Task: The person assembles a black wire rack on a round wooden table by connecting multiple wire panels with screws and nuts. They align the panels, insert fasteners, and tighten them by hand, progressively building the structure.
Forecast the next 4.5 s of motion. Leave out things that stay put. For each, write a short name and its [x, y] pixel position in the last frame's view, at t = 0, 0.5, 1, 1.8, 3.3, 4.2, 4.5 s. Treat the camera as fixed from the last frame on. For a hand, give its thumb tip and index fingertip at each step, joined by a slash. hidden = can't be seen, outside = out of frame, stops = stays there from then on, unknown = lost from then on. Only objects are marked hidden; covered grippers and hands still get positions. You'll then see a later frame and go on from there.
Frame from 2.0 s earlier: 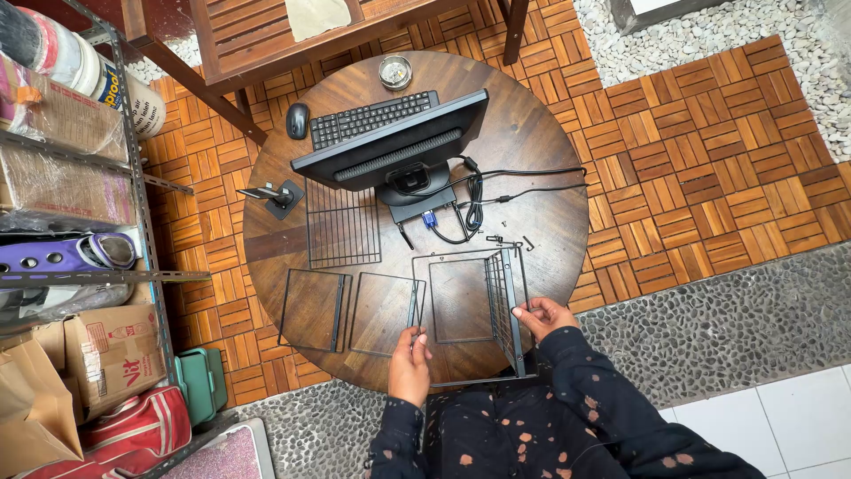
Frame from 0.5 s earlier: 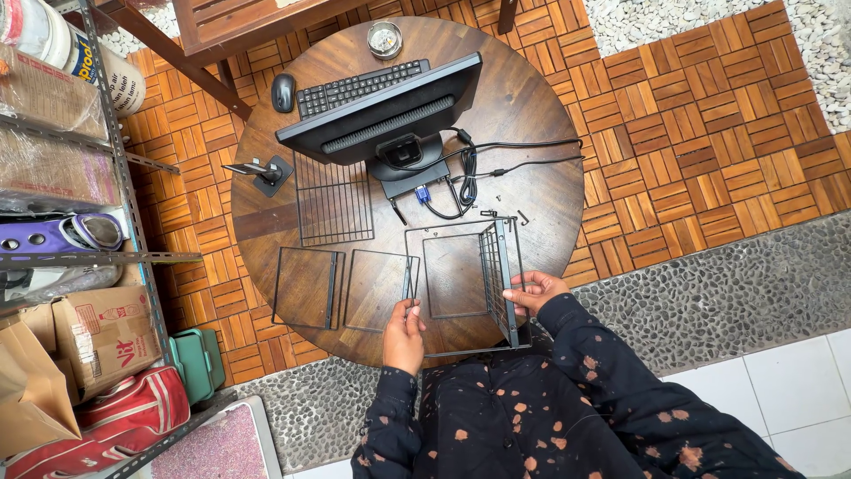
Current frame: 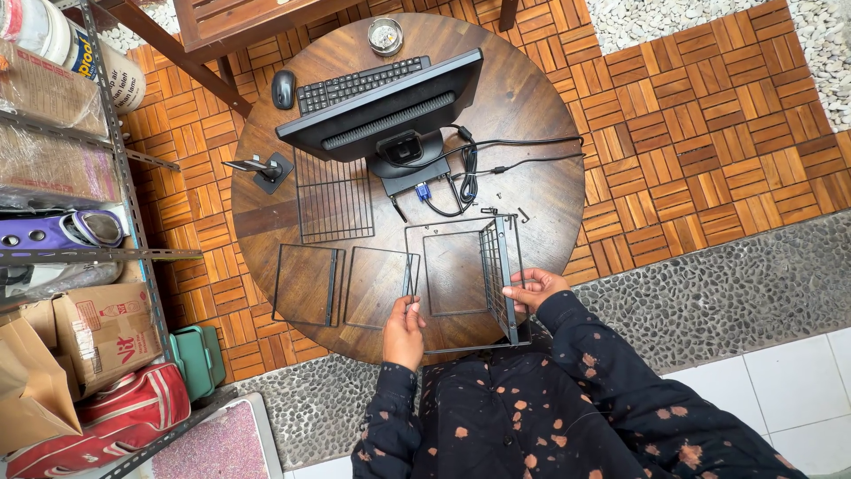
black wire rack assembly: [484, 283] [484, 284] [481, 284] [505, 305] [487, 286] stops
small screw: [427, 232] [427, 232] [427, 232] [422, 232] [498, 336] hidden hidden
left hand: [415, 305]/[417, 300] [414, 305]/[418, 300] [406, 303]/[411, 304] [427, 232]/[420, 230] [521, 336]/[519, 331] [514, 329]/[516, 327] [518, 333]/[523, 329]
right hand: [509, 291]/[513, 281] [508, 290]/[512, 283] [507, 292]/[512, 289] [549, 335]/[556, 335] [512, 294]/[517, 290] stops

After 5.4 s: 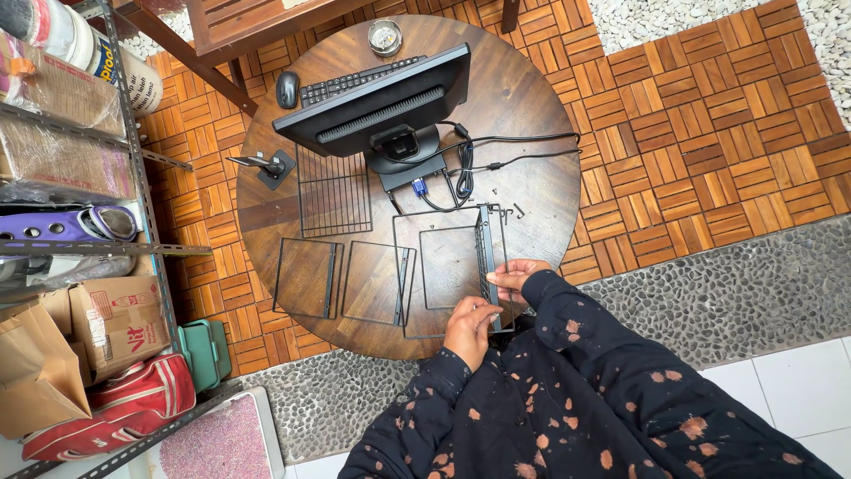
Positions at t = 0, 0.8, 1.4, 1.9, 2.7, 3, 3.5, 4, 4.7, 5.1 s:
small silver hex key: hidden hidden hidden [453, 301] hidden hidden [488, 303] [488, 302] hidden hidden
left hand: [488, 318]/[500, 309] [493, 320]/[495, 300] [492, 317]/[504, 306] [462, 308]/[467, 281] [492, 316]/[489, 316] [489, 315]/[493, 311] [484, 318]/[502, 306] [483, 319]/[501, 308] [503, 302]/[496, 278] [515, 318]/[527, 296]

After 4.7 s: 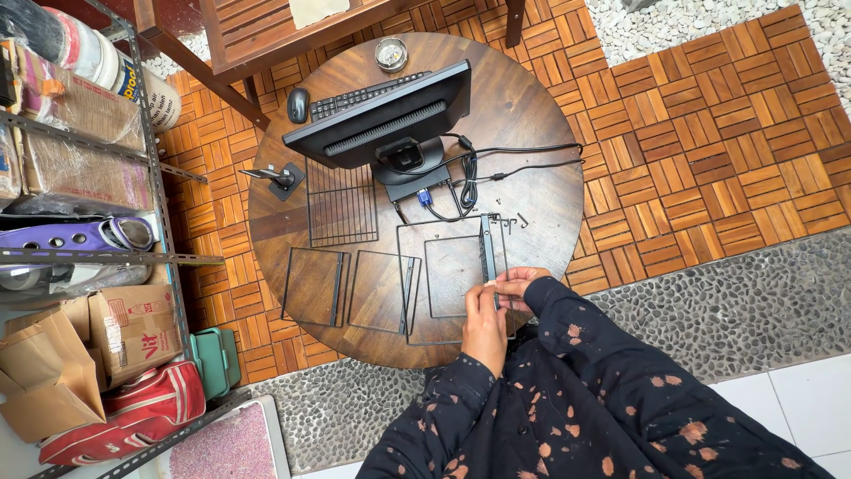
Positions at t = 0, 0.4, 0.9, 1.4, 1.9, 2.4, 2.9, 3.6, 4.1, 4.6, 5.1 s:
left hand: [500, 310]/[493, 286] [511, 325]/[523, 303] [500, 360]/[511, 352] [474, 319]/[478, 306] [482, 312]/[477, 312] [480, 313]/[479, 317] [483, 313]/[483, 316] [401, 276]/[400, 266] [403, 266]/[405, 260] stops
right hand: [495, 283]/[498, 281] [495, 285]/[499, 282] [494, 287]/[499, 284] [494, 288]/[499, 286] [492, 289]/[500, 287] [492, 289]/[498, 287] [495, 293]/[500, 290] [501, 293]/[506, 290] [481, 273]/[504, 248] [476, 249]/[486, 251] [474, 248]/[486, 250]

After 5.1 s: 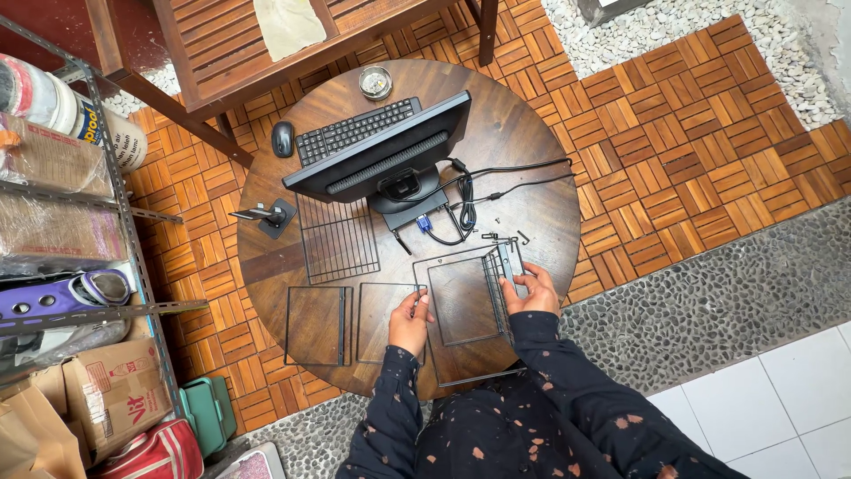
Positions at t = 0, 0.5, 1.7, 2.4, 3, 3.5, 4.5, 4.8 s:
black wire rack assembly: [485, 309] [484, 306] [481, 287] [482, 316] stops
left hand: [426, 299]/[427, 292] [426, 297]/[427, 291] [440, 264]/[437, 263] [445, 298]/[440, 291] [499, 281]/[501, 277] [500, 286]/[507, 277] [493, 280]/[506, 267] [502, 279]/[497, 269]
right hand: [504, 281]/[514, 281] [505, 280]/[513, 279] [511, 293]/[521, 283] [498, 295]/[510, 294] stops

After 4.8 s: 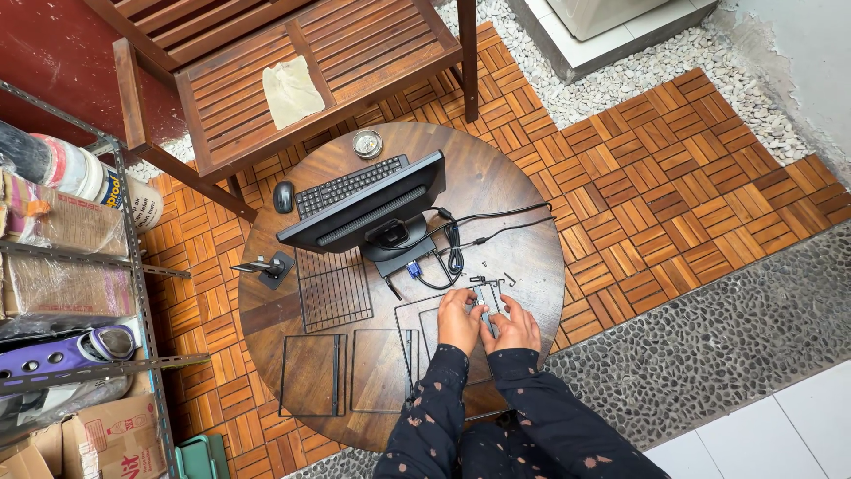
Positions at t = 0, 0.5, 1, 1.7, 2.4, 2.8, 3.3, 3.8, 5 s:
left hand: [482, 309]/[476, 299] [461, 305]/[467, 288] [452, 298]/[452, 297] [463, 304]/[460, 299] [472, 279]/[472, 270] [506, 312]/[514, 303] [482, 332]/[492, 321] [455, 292]/[461, 283] [472, 326]/[477, 317]

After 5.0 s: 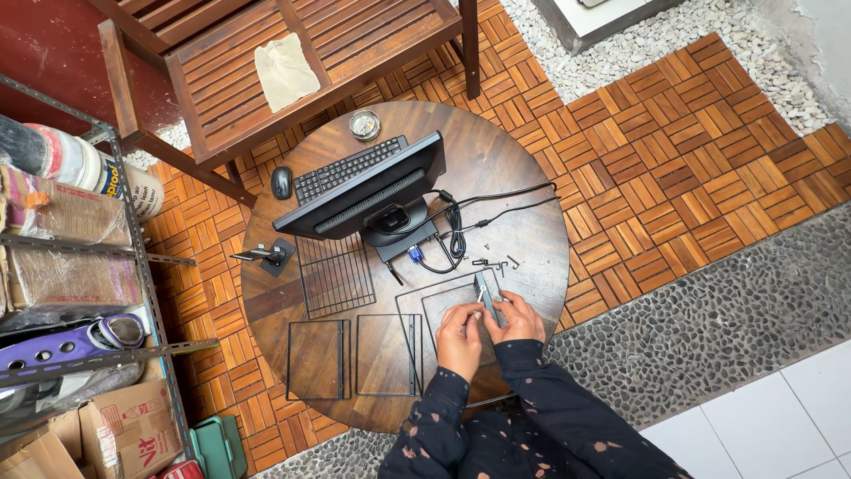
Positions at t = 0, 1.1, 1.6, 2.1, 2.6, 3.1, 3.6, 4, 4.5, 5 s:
black wire rack assembly: [469, 330] [468, 334] [469, 335] [471, 334] [478, 337] [484, 330] [482, 331] [494, 324] stops
small silver hex key: [479, 297] hidden hidden hidden hidden hidden hidden [352, 400] hidden hidden
small screw: [483, 286] hidden hidden hidden [495, 282] [496, 280] [493, 282] [500, 280] stops
left hand: [473, 315]/[479, 306] [480, 308]/[479, 295] [473, 304]/[477, 294] [474, 303]/[481, 289] [383, 335]/[388, 314] [419, 351]/[420, 359] [414, 371]/[424, 369] [366, 402]/[367, 379] outside unknown
right hand: [486, 312]/[494, 305] [486, 316]/[495, 299] [487, 312]/[495, 299] [486, 314]/[494, 301] [503, 315]/[511, 290] [514, 318]/[512, 308] [492, 348]/[487, 330] [449, 381]/[442, 365] stops

